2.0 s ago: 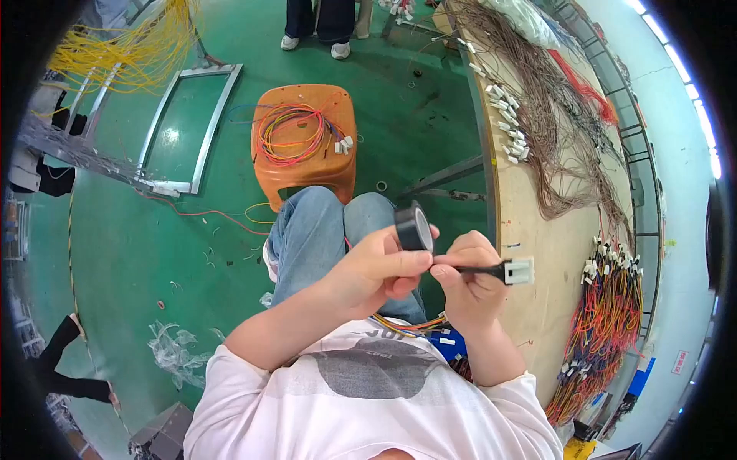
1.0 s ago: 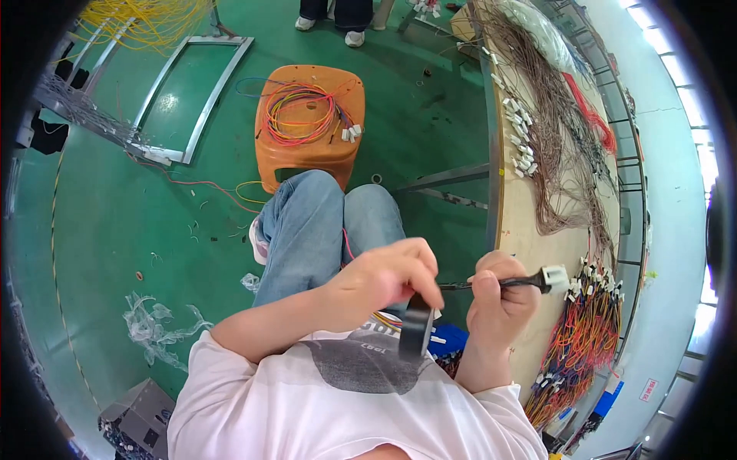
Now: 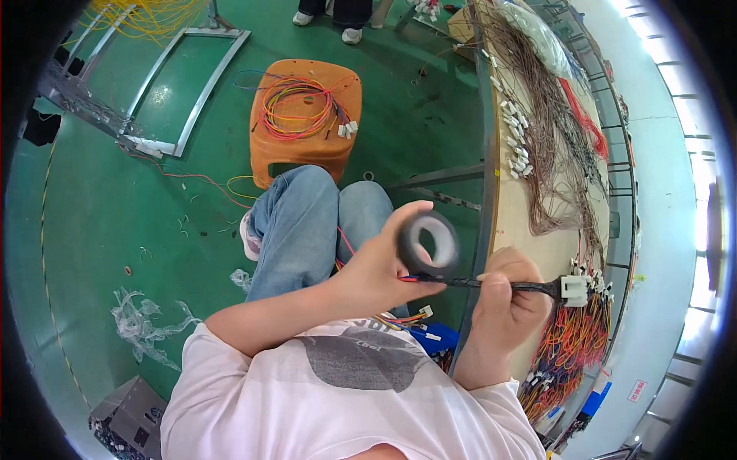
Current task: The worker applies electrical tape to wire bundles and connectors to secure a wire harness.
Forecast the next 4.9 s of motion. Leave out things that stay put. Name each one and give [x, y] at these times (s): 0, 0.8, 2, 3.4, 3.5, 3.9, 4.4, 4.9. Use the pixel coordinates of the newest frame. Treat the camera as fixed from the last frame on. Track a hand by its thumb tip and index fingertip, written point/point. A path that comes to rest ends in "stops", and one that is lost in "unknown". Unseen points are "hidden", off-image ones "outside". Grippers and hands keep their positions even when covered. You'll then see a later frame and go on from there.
black electrical tape roll: [427, 244] [416, 239] [441, 251] [432, 274] [450, 277] [498, 287] [529, 292] [519, 307]
multicolored wire harness with black tape: [443, 281] [452, 281] [458, 288] [460, 253] [434, 243] [416, 274] [320, 257] [362, 309]
left hand: [443, 289]/[431, 216] [431, 275]/[446, 236] [451, 303]/[428, 215] [429, 267]/[430, 261] [425, 257]/[426, 252] [400, 281]/[404, 278] [329, 169]/[331, 170] [377, 291]/[374, 288]
right hand: [485, 272]/[491, 283] [518, 274]/[510, 283] [542, 291]/[536, 299] [494, 258]/[503, 253] [410, 281]/[428, 249] [416, 305]/[415, 293] [533, 292]/[538, 285] [379, 323]/[385, 308]

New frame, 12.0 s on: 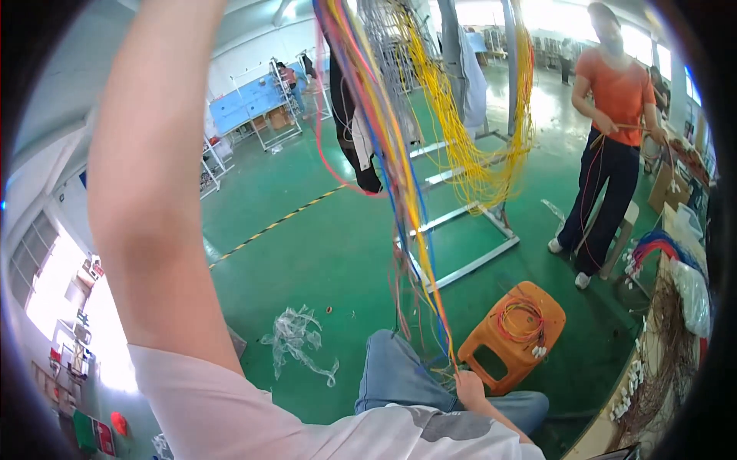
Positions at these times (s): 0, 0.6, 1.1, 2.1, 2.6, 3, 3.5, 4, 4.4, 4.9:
multicolored wire harness with black tape: [391, 172] [472, 198] [446, 306] [423, 290] [454, 295] [449, 354] [391, 306] [421, 304] [429, 302] [427, 311]
right hand: [455, 377]/[458, 379] [483, 98]/[448, 126] [471, 312]/[478, 335] [523, 363]/[519, 382] [458, 342]/[458, 352] [478, 353]/[486, 369] [562, 357]/[562, 375] [450, 314]/[446, 298] [445, 317]/[453, 304] [447, 331]/[460, 341]

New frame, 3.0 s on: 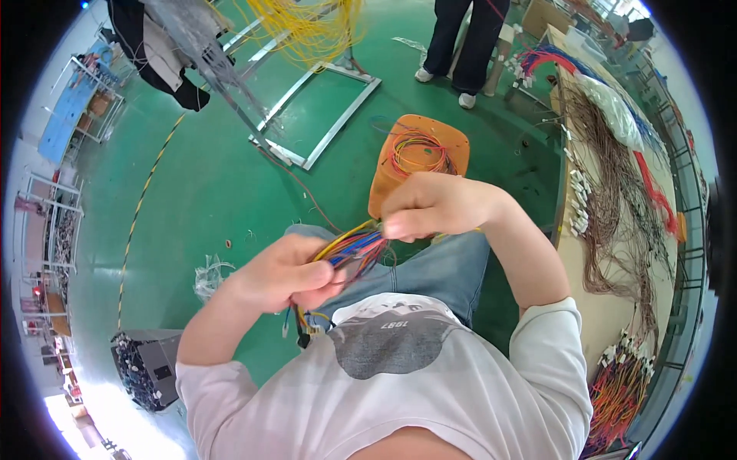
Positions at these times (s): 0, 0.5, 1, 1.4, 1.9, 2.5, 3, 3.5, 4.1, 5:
multicolored wire harness with black tape: [348, 251] [250, 227] [274, 208] [283, 199] [287, 211] [320, 165] [404, 172] [398, 207] [269, 176] [367, 216]
left hand: [332, 265]/[341, 283] [194, 206]/[207, 223] [282, 192]/[290, 219] [294, 198]/[305, 222] [269, 173]/[288, 199] [342, 125]/[358, 151] [388, 168]/[399, 184] [394, 232]/[388, 236] [196, 153]/[203, 166] [341, 215]/[326, 240]
right hand: [384, 232]/[407, 242] [492, 188]/[502, 207] [319, 200]/[302, 183] [313, 207]/[316, 185] [325, 226]/[353, 226] [342, 212]/[336, 203] [369, 201]/[357, 178] [394, 212]/[400, 241] [520, 217]/[521, 229] [426, 185]/[447, 209]

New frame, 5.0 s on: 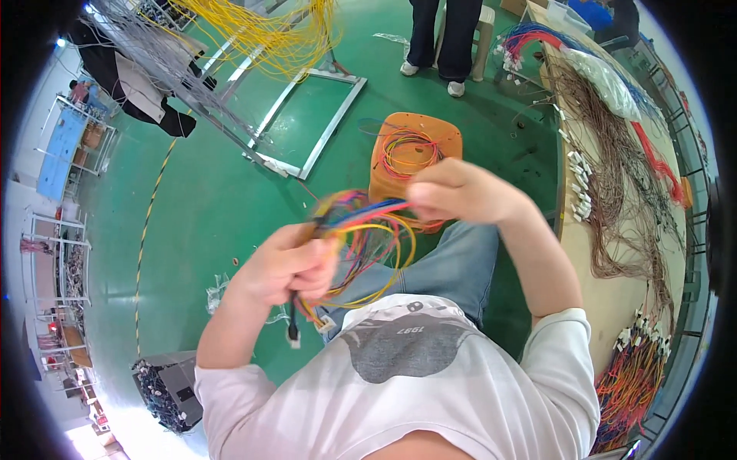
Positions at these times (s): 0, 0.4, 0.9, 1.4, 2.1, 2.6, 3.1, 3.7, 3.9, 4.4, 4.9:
multicolored wire harness with black tape: [351, 236] [202, 229] [332, 221] [318, 231] [300, 196] [337, 218] [388, 265] [362, 226] [340, 212] [343, 200] [322, 198]
left hand: [323, 240]/[314, 264] [168, 216]/[175, 223] [321, 189]/[317, 211] [249, 214]/[265, 241] [293, 180]/[301, 188] [355, 230]/[352, 230] [388, 286]/[382, 245] [343, 232]/[345, 207] [344, 226]/[339, 201] [353, 223]/[338, 203] [368, 228]/[355, 200]
right hand: [410, 195]/[436, 216] [473, 198]/[477, 205] [386, 205]/[402, 214] [448, 155]/[437, 181] [307, 208]/[316, 207] [385, 199]/[391, 194] [369, 256]/[375, 264] [385, 242]/[378, 242] [382, 275]/[377, 267] [362, 219]/[367, 217] [373, 197]/[370, 188]

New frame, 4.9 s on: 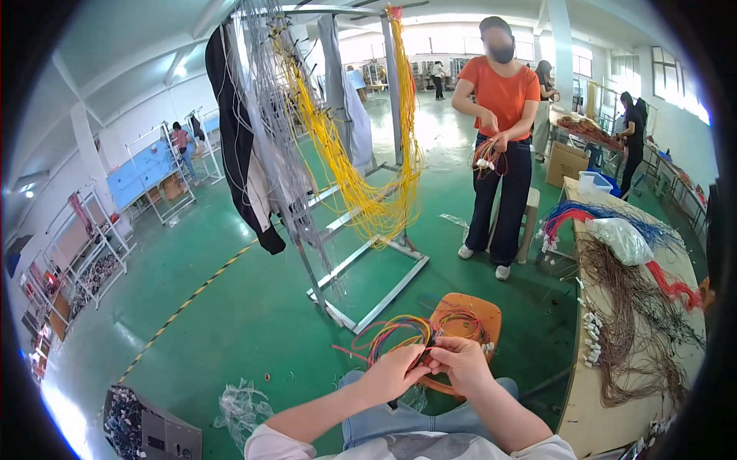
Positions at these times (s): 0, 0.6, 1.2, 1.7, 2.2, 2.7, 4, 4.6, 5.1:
multicolored wire harness with black tape: [401, 343] [404, 394] [544, 410] [563, 450] hidden hidden hidden hidden hidden
coiled multicolored wire harness: [461, 324] [461, 324] [461, 324] [461, 324] [461, 324] [461, 324] [460, 344] [581, 433] outside
coiled multicolored wire harness: hidden hidden hidden [477, 342] [477, 342] [477, 342] [473, 335] [591, 429] [625, 449]
left hand: [429, 367]/[425, 347] [427, 384]/[425, 381] [468, 431]/[493, 435] outside unknown
right hand: [436, 348]/[433, 343] [401, 363]/[409, 359] [491, 415]/[501, 415] outside unknown

